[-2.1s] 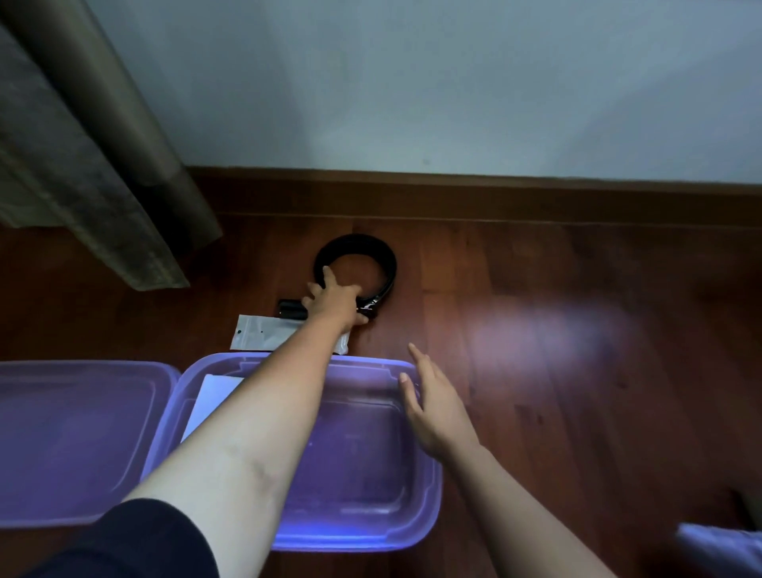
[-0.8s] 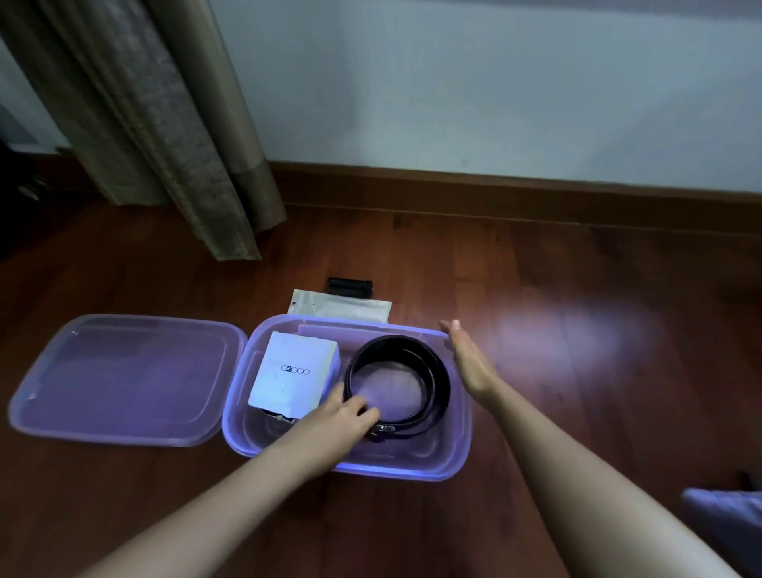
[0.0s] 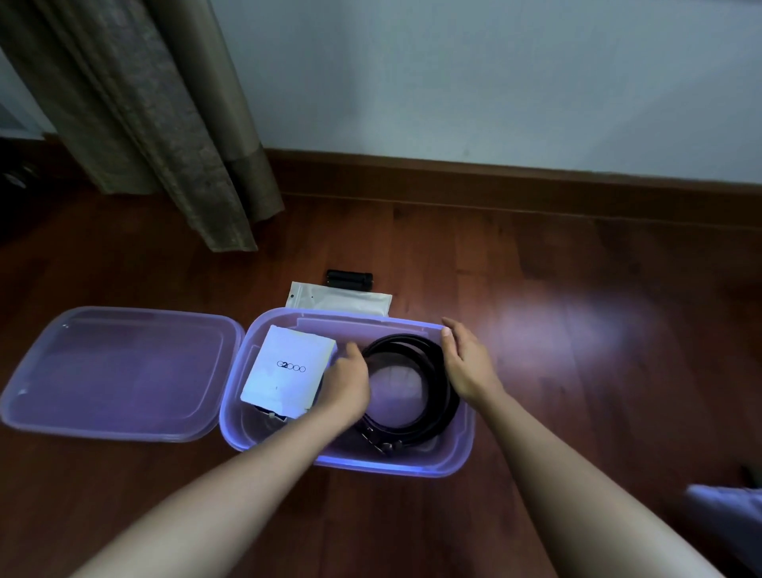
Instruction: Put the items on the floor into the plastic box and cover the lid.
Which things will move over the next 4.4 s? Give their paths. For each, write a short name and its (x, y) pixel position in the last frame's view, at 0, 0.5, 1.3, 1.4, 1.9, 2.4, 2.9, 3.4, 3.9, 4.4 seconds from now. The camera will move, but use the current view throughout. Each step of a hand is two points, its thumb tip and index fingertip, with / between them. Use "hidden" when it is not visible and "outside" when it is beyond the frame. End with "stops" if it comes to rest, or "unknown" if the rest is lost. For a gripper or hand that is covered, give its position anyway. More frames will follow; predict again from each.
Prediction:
coiled black belt: (405, 391) (403, 392) (406, 389) (407, 394) (404, 400) (397, 400) (384, 398) (388, 394) (400, 395) (402, 396)
left hand: (348, 374)/(350, 358) (362, 379)/(359, 354) (378, 366)/(366, 356) (375, 355)/(365, 364) (374, 355)/(358, 351) (353, 369)/(364, 350) (346, 364)/(352, 344) (352, 354)/(358, 335) (368, 358)/(370, 348) (369, 358)/(379, 343)
right hand: (445, 329)/(443, 317) (442, 331)/(442, 318) (439, 336)/(443, 318) (441, 336)/(443, 317) (434, 354)/(439, 355) (435, 366)/(415, 345) (424, 362)/(407, 352) (426, 377)/(424, 341) (432, 372)/(428, 340) (427, 366)/(423, 345)

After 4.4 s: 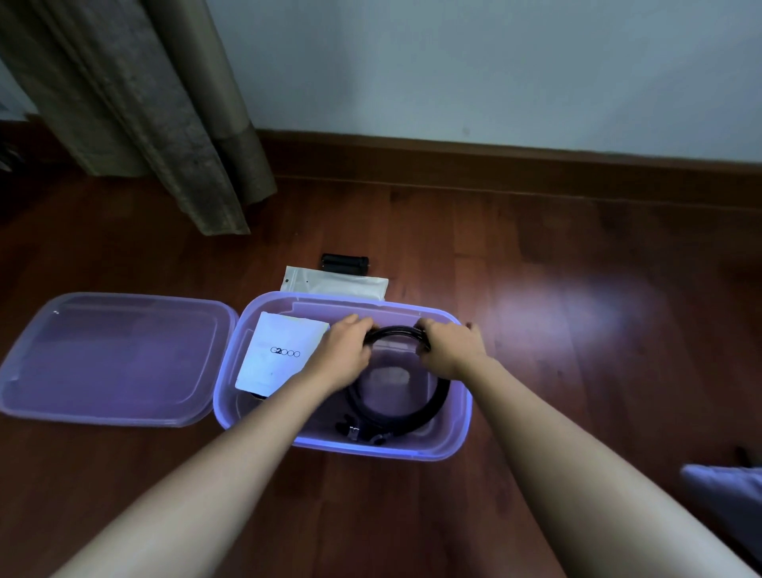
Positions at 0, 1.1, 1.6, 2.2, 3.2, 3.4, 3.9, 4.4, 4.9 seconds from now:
small black cylindrical item: (344, 263) (344, 263) (344, 263) (344, 263) (406, 366) (400, 364) (390, 375) stops
white packet with watch strap: (335, 284) (335, 284) (335, 284) (335, 284) (335, 284) (335, 284) (343, 287) (341, 248) (351, 361)
left hand: (365, 342)/(375, 327) (365, 354)/(368, 332) (345, 345)/(353, 327) (341, 261)/(346, 240) (398, 377)/(389, 365) (402, 363)/(379, 362) (317, 286)/(334, 264) (339, 267)/(334, 248) (310, 355)/(316, 327)
right hand: (423, 349)/(419, 329) (435, 356)/(417, 326) (428, 356)/(418, 338) (407, 357)/(420, 310) (437, 321)/(439, 290) (437, 323)/(440, 291) (426, 328)/(436, 290) (423, 321)/(433, 291) (357, 345)/(365, 319)

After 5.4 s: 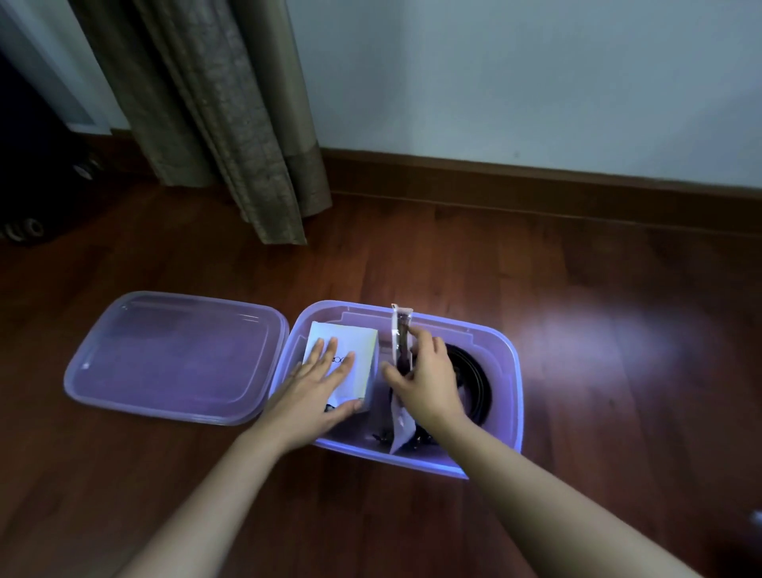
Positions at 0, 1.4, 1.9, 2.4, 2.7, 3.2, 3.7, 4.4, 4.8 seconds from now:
white packet with watch strap: (401, 377) (389, 389) stops
translucent purple lid: (179, 356) (179, 356) (179, 356) (179, 356) (181, 355) (191, 353) (174, 306) (400, 384) (397, 387)
left hand: (363, 402)/(352, 346) (362, 394)/(353, 342) (337, 374)/(336, 327) (181, 335)/(161, 313) (138, 354)/(106, 343) (133, 349)/(78, 346) (108, 300)/(42, 308) (309, 382)/(271, 349) (294, 348)/(274, 344)
right hand: (384, 363)/(403, 330) (396, 408)/(413, 385) (386, 385)/(399, 330) (230, 342)/(255, 291) (207, 361)/(250, 314) (228, 363)/(275, 320) (226, 296)/(271, 251) (471, 387)/(515, 347) (483, 371)/(525, 337)

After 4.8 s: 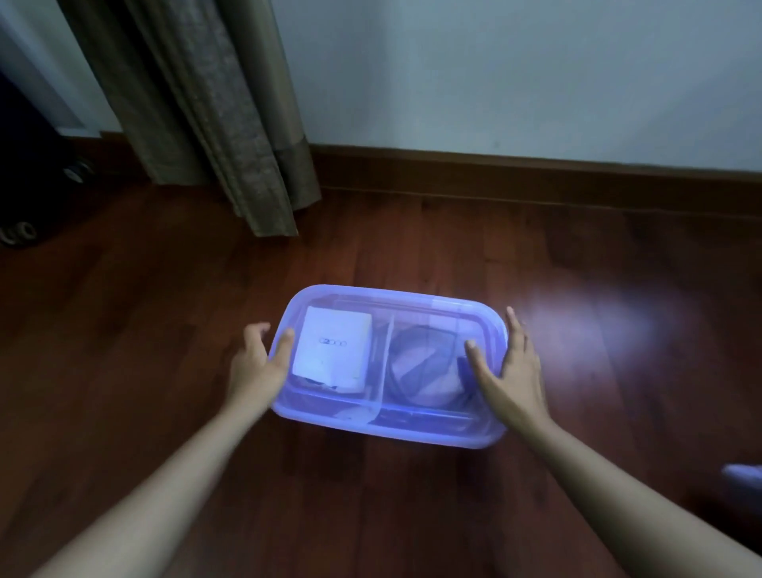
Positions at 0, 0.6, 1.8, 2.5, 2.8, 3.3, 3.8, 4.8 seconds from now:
coiled black belt: (432, 368) (432, 368) (432, 368) (432, 368) (432, 368) (432, 369) (427, 312) (46, 210)
small black cylindrical item: (423, 374) (423, 374) (423, 374) (423, 374) (423, 374) (423, 375) (421, 315) (57, 224)
white packet with watch strap: (379, 369) (379, 369) (379, 369) (379, 369) (379, 369) (378, 373) (371, 314) outside
translucent purple lid: (389, 365) (389, 363) (388, 367) (387, 366) (389, 367) (392, 369) (388, 306) outside
purple plastic box: (389, 373) (389, 371) (388, 375) (387, 373) (389, 375) (392, 376) (387, 315) outside
white G2000 carton: (332, 348) (332, 348) (332, 348) (332, 348) (332, 348) (331, 353) (316, 296) outside
left hand: (289, 332)/(270, 330) (302, 287)/(299, 330) (299, 303)/(310, 324) (301, 284)/(311, 312) (298, 285)/(309, 308) (278, 321)/(280, 363) (280, 279)/(264, 294) outside
right hand: (469, 344)/(508, 313) (488, 315)/(492, 353) (474, 363)/(493, 372) (485, 357)/(496, 377) (486, 358)/(498, 377) (488, 357)/(502, 377) (489, 286)/(498, 303) (95, 183)/(140, 208)

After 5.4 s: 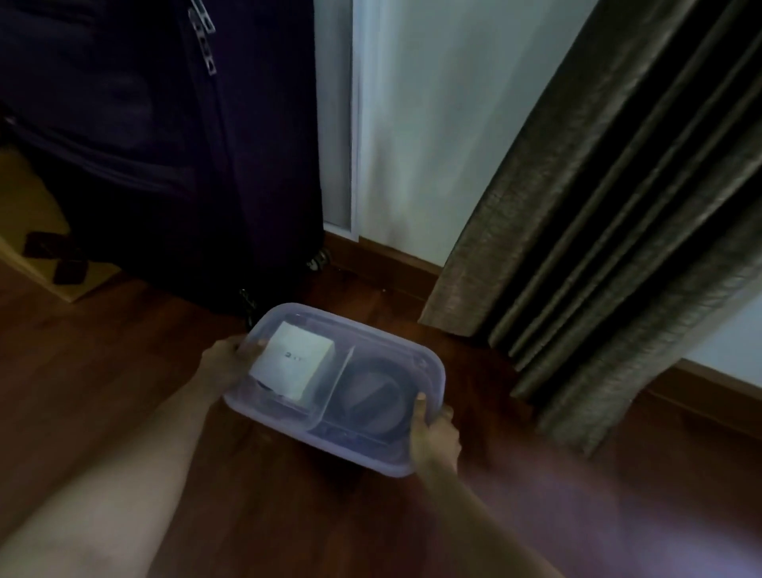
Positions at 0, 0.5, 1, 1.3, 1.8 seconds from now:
coiled black belt: (377, 402) (373, 401) (395, 339) (407, 320) (411, 310)
small black cylindrical item: (374, 405) (371, 404) (395, 342) hidden hidden
white packet with watch strap: (331, 389) (329, 389) (356, 328) (368, 310) (373, 302)
translucent purple lid: (338, 387) (336, 387) (364, 326) (376, 308) (382, 301)
purple plastic box: (338, 393) (336, 393) (365, 331) (377, 312) (382, 306)
white G2000 carton: (293, 362) (292, 362) (323, 306) (338, 289) (344, 283)
right hand: (426, 393)/(437, 407) (328, 470)/(330, 428) (376, 370)/(357, 336) (381, 349)/(368, 315) (375, 337)/(375, 300)

